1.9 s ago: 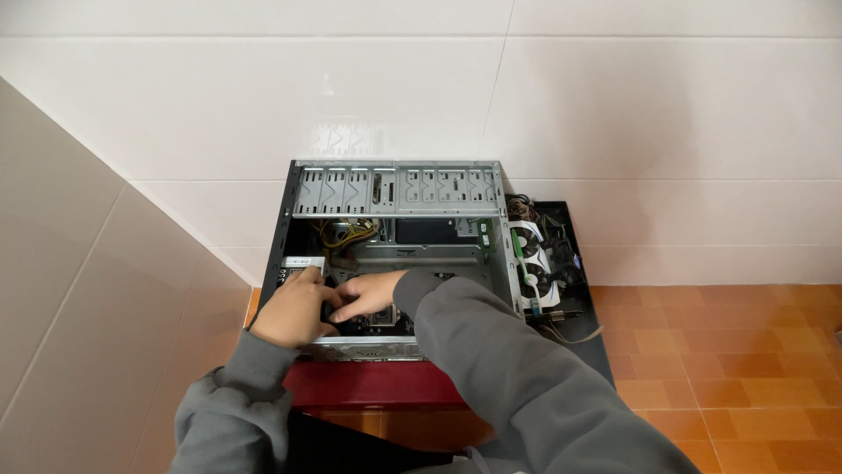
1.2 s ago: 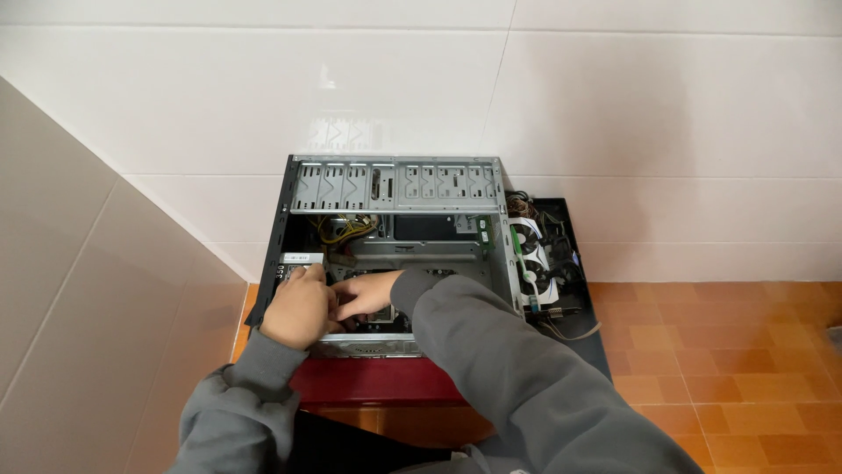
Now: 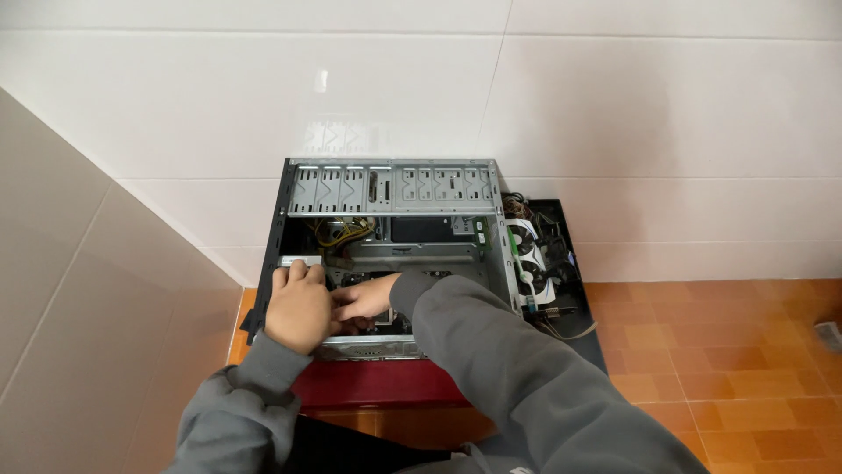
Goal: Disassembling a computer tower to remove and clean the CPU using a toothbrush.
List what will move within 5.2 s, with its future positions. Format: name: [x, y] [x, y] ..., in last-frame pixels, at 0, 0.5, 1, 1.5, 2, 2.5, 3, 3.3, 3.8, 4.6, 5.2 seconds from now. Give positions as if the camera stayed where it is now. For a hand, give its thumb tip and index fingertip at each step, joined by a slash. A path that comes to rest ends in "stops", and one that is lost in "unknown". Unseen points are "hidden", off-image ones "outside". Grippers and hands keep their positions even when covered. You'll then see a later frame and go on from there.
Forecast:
left hand: [336, 321]/[319, 309] [337, 323]/[326, 315] [336, 324]/[328, 311] [319, 270]/[308, 250] [315, 262]/[300, 244] [312, 262]/[301, 247] [311, 264]/[300, 246] [309, 263]/[298, 245] [310, 263]/[300, 245] [315, 265]/[305, 249] [315, 264]/[306, 252]
right hand: [329, 323]/[329, 319] [327, 325]/[337, 324] [330, 323]/[344, 324] [336, 311]/[335, 319] [340, 315]/[341, 317] [346, 323]/[343, 315] [346, 316]/[346, 312] [348, 315]/[348, 311] [344, 312]/[347, 308] [349, 322]/[343, 310] [345, 314]/[341, 306]

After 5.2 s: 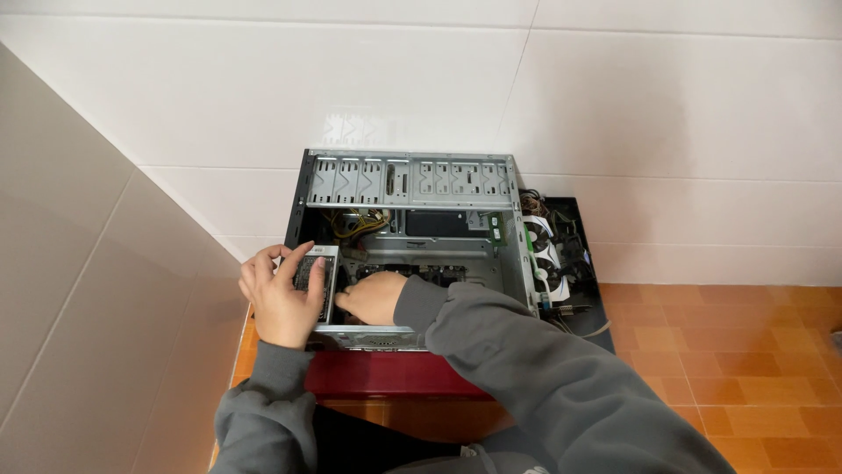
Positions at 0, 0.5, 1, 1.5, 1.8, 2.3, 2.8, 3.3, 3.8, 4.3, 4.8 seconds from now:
black-handled screwdriver: hidden hidden [346, 313] [355, 304] [361, 280] [521, 319] [555, 303] [575, 294] [551, 320] [553, 320] hidden
left hand: [321, 258]/[312, 246] [322, 259]/[314, 247] [323, 260]/[315, 247] [322, 261]/[314, 248] [321, 259]/[314, 248] [358, 254]/[360, 240] [416, 253]/[416, 242] [417, 251]/[410, 249] [416, 241]/[414, 238] [420, 249]/[416, 245] [421, 277]/[415, 269]
right hand: [350, 309]/[346, 300] [350, 313]/[344, 311] [348, 312]/[353, 309] [353, 315]/[353, 307] [358, 290]/[356, 285] [557, 365]/[539, 355] unknown

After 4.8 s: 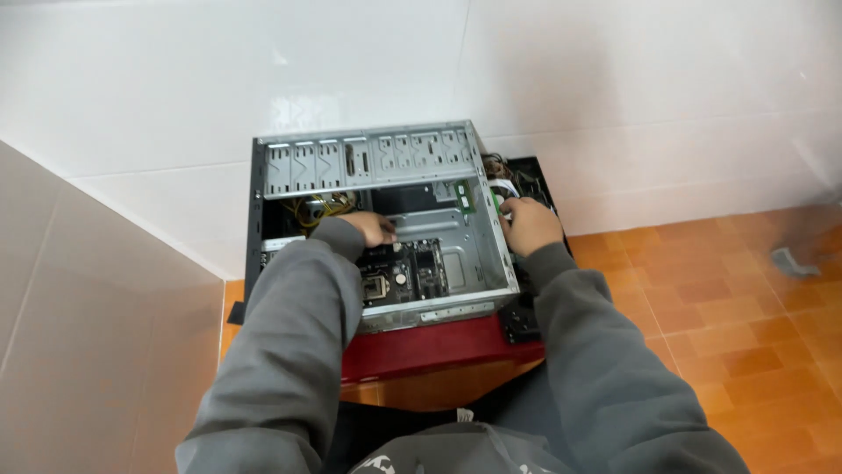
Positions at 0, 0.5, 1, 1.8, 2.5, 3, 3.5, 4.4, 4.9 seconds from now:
green and white toothbrush: [500, 208] [504, 204] [509, 92] [448, 104] [446, 104] [444, 105] [447, 106] [449, 103] [433, 97]
left hand: [397, 239]/[391, 233] [401, 234]/[396, 228] [410, 204]/[412, 199] [448, 198]/[439, 199] [402, 198]/[395, 202] [443, 192]/[435, 197] [453, 187]/[446, 194] [368, 114]/[371, 95] [352, 114]/[380, 105]
right hand: [506, 219]/[503, 211] [514, 212]/[507, 203] [512, 85]/[522, 73] [445, 101]/[444, 75] [442, 100]/[442, 76] [440, 102]/[442, 78] [444, 102]/[446, 77] [450, 99]/[456, 86] [439, 93]/[442, 80]

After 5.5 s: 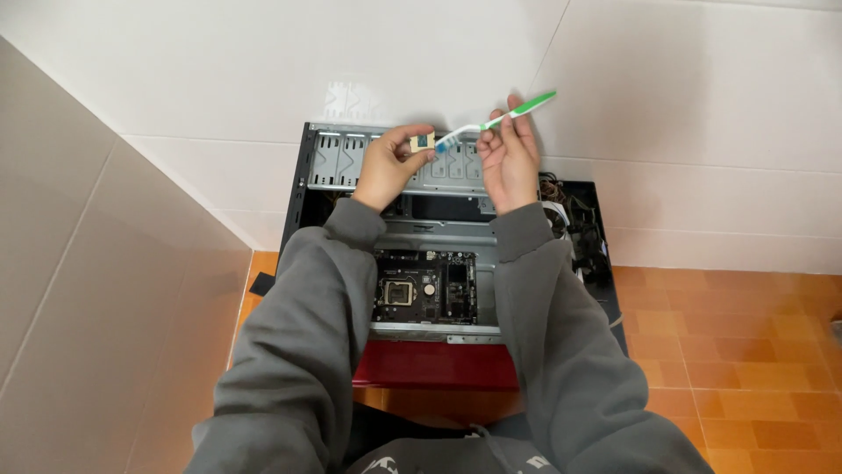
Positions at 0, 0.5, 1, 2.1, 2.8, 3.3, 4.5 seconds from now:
green and white toothbrush: [492, 122] [496, 136] [470, 170] [468, 166] [465, 171] stops
square CPU chip: [422, 141] [419, 142] [429, 146] [437, 166] [428, 162] stops
left hand: [433, 155]/[431, 127] [432, 163]/[417, 123] [434, 167]/[426, 129] [434, 187]/[432, 145] [436, 177]/[435, 146] [436, 178]/[434, 148] [443, 178]/[440, 143]
right hand: [507, 117]/[511, 100] [521, 115]/[514, 116] [454, 137]/[448, 140] [437, 155]/[438, 153] [436, 161]/[441, 159] stops

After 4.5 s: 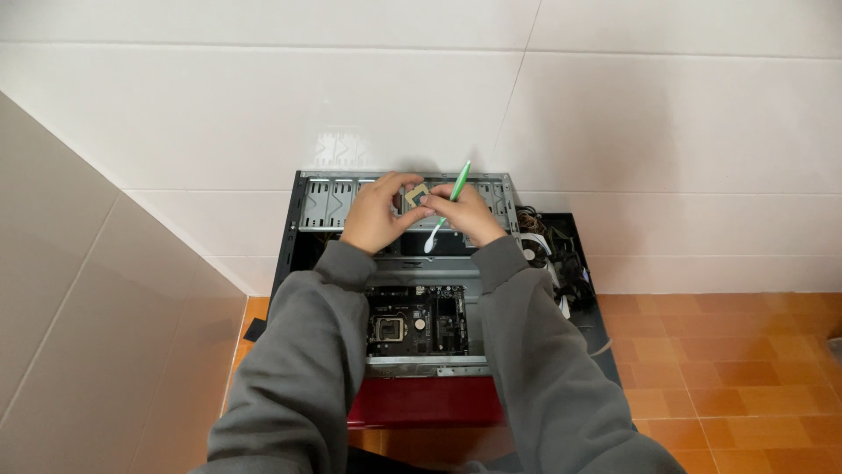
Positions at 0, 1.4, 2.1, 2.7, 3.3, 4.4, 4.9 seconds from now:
green and white toothbrush: [449, 207] [454, 201] [457, 179] [464, 172] [463, 175] [465, 169] [455, 176]
right hand: [424, 200]/[427, 199] [431, 186]/[436, 189] [476, 160]/[465, 169] [471, 160]/[467, 164] [470, 161]/[466, 166] [473, 157]/[468, 163] [460, 162]/[454, 170]

